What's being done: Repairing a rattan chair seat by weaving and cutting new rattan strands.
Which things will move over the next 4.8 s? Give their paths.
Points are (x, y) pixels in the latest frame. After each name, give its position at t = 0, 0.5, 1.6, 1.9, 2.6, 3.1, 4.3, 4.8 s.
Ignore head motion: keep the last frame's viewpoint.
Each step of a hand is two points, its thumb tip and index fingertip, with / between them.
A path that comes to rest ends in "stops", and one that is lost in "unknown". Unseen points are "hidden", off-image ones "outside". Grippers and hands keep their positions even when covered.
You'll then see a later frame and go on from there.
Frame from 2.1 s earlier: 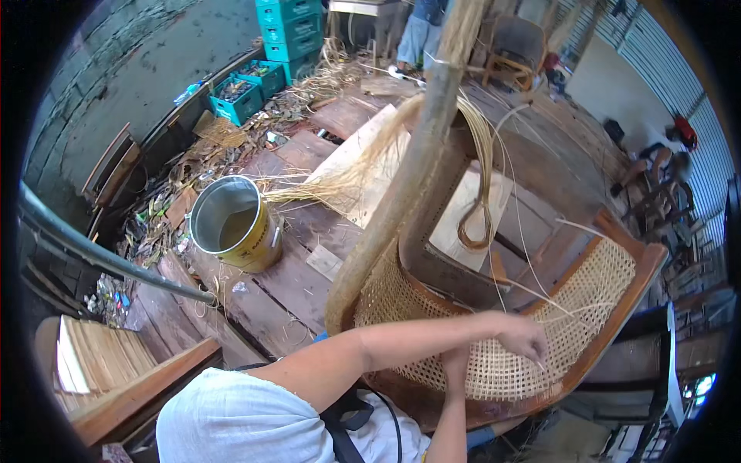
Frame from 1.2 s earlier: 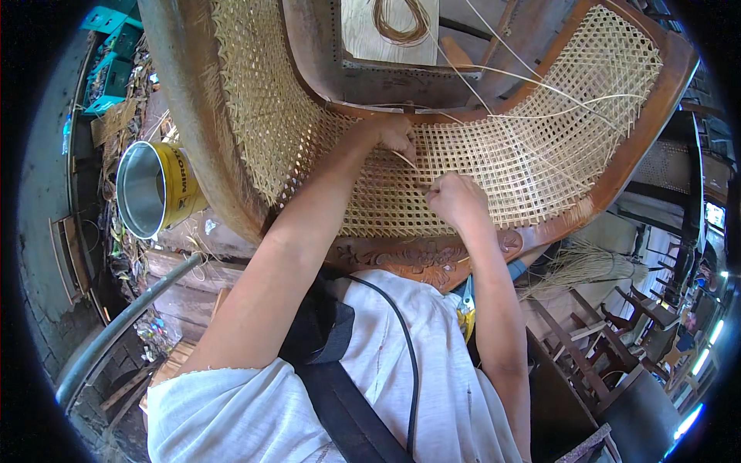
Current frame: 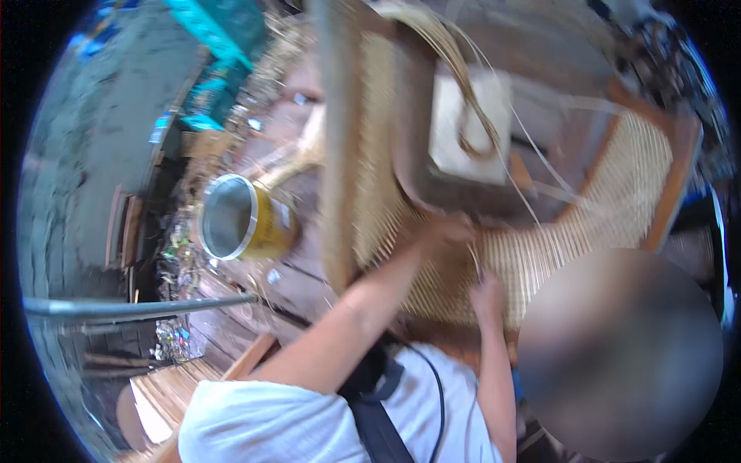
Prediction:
small metal knife with pale handle: (512, 295) (538, 303) (479, 290) (480, 291) (499, 289) (509, 288) (496, 297) (531, 293)
short rattan strand: (475, 257) hidden (474, 267) (473, 266) (488, 272) (500, 277) (487, 285) (488, 287)
left hand: (473, 240)/(467, 241) (495, 280)/(495, 275) (478, 260)/(476, 257) (476, 262)/(476, 257) (470, 274)/(474, 270) (493, 273)/(491, 271) (480, 280)/(483, 277) (486, 290)/(493, 288)
right hand: (476, 284)/(479, 274) (529, 306)/(528, 303) (488, 293)/(490, 294) (485, 294)/(491, 291) (498, 302)/(502, 294) (508, 298)/(513, 292) (500, 303)/(508, 303) (519, 313)/(522, 309)

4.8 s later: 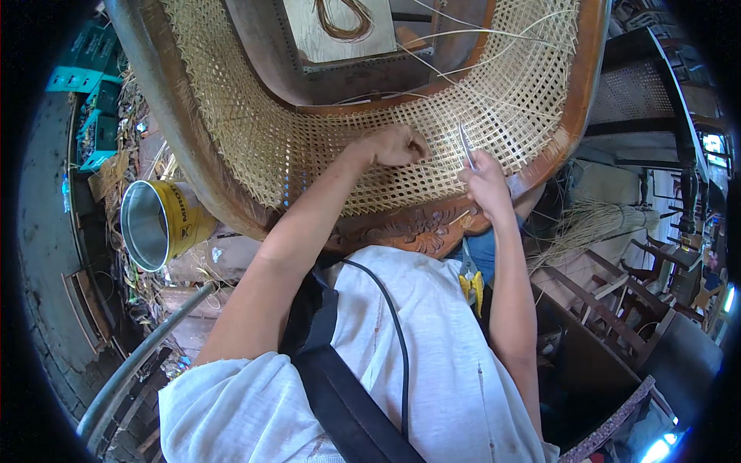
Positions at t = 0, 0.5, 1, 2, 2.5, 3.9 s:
small metal knife with pale handle: (468, 150) (430, 178) (425, 171) (449, 154) (483, 160) (530, 150)
left hand: (417, 164)/(424, 160) (415, 156)/(413, 153) (414, 159)/(415, 156) (392, 139)/(389, 130) (390, 141)/(388, 136) (469, 122)/(466, 125)
right hand: (463, 176)/(465, 171) (443, 186)/(447, 185) (433, 181)/(440, 179) (449, 165)/(453, 168) (466, 173)/(470, 176) (521, 162)/(516, 155)

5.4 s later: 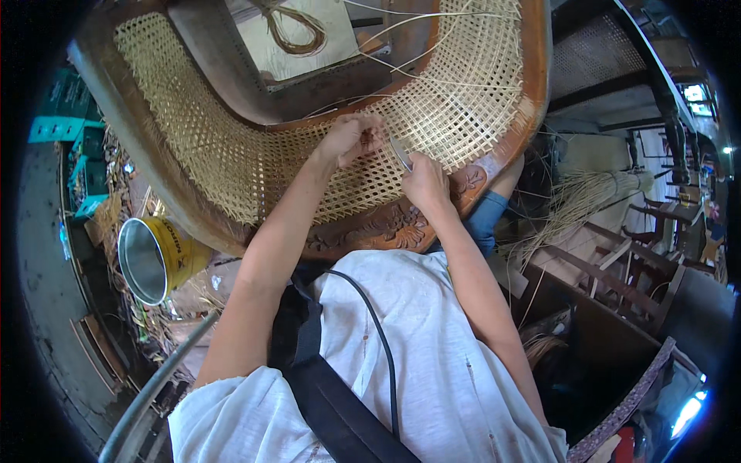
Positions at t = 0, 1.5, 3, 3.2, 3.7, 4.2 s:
small metal knife with pale handle: (402, 155) (416, 176) (407, 160) (431, 164) (410, 145) (506, 159)
short rattan strand: (387, 144) (404, 166) (399, 163) (404, 166) (393, 162) (469, 182)
left hand: (375, 117)/(385, 120) (399, 158)/(397, 160) (395, 167)/(400, 163) (394, 168)/(398, 165) (390, 168)/(384, 162) (397, 167)/(397, 161)
right hand: (412, 172)/(410, 164) (425, 177)/(431, 179) (418, 179)/(418, 173) (440, 180)/(440, 173) (406, 163)/(419, 164) (495, 167)/(503, 176)

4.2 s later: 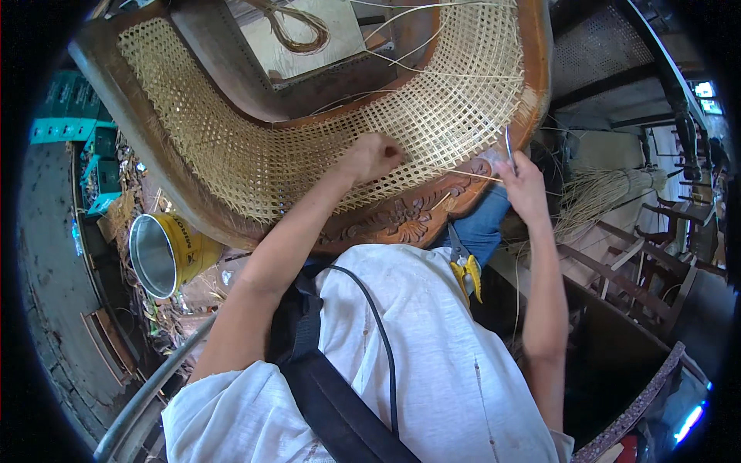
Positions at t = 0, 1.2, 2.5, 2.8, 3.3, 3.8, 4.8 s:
small metal knife with pale handle: (509, 150) (429, 176) (445, 180) (443, 174) (464, 170) (496, 165) (407, 228)
yellow-handled cutting pliers: (465, 267) (465, 267) (465, 267) (465, 267) (465, 267) (465, 267) (455, 256)
short rattan strand: (472, 175) (421, 165) (432, 161) (430, 163) (447, 169) (464, 176) (482, 179)
left hand: (400, 162)/(400, 155) (412, 157)/(410, 155) (426, 153)/(424, 154) (420, 154)/(418, 155) (423, 160)/(422, 160) (421, 175)/(419, 166) (434, 171)/(437, 181)
right hand: (498, 160)/(507, 168) (437, 177)/(442, 178) (455, 186)/(463, 186) (450, 180)/(457, 179) (457, 188)/(468, 184) (502, 183)/(500, 172) (456, 264)/(460, 236)

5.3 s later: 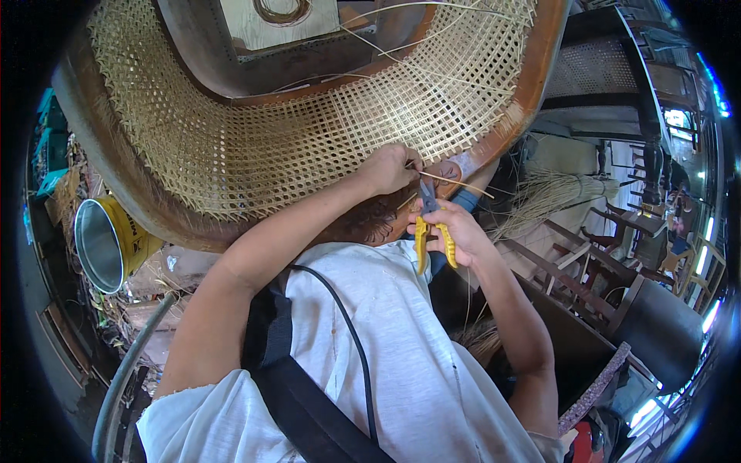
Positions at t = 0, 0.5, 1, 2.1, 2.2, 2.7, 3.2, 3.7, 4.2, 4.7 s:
yellow-handled cutting pliers: (432, 226) (430, 221) (427, 219) (504, 205) (523, 227) (417, 213) (495, 257) (382, 127) (366, 103) (400, 148)
left hand: (412, 174)/(415, 168) (413, 172)/(413, 169) (416, 174)/(415, 173) (409, 165)/(403, 166) (413, 168)/(404, 169) (405, 164)/(394, 159) (335, 91)/(331, 91) (356, 82)/(356, 76) (358, 85)/(356, 86) (342, 86)/(339, 88)
right hand: (425, 215)/(419, 205) (424, 204)/(419, 199) (420, 203)/(414, 197) (493, 189)/(494, 186) (512, 208)/(514, 206) (423, 225)/(410, 198) (496, 265)/(495, 258) (376, 110)/(368, 110) (357, 94)/(354, 99) (379, 136)/(389, 140)

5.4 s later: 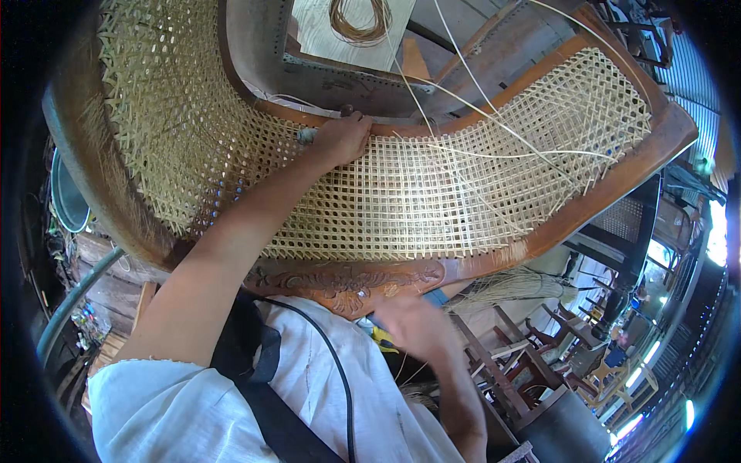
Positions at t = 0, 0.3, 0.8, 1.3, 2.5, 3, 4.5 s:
small metal knife with pale handle: (308, 135) (310, 135) (314, 136) (323, 138) hidden hidden (273, 320)
long rattan strand: hidden hidden hidden hidden (365, 137) (394, 110) (483, 344)
left hand: (364, 138)/(362, 126) (366, 138)/(363, 128) (368, 140)/(365, 129) (377, 146)/(379, 140) (381, 196)/(384, 188) (346, 105)/(342, 102) (378, 306)/(372, 300)
right hand: (386, 314)/(373, 298) (405, 129)/(400, 123) (405, 136)/(399, 133) (399, 152)/(397, 146) (420, 355)/(421, 357) (434, 378)/(434, 381) (559, 359)/(560, 344)

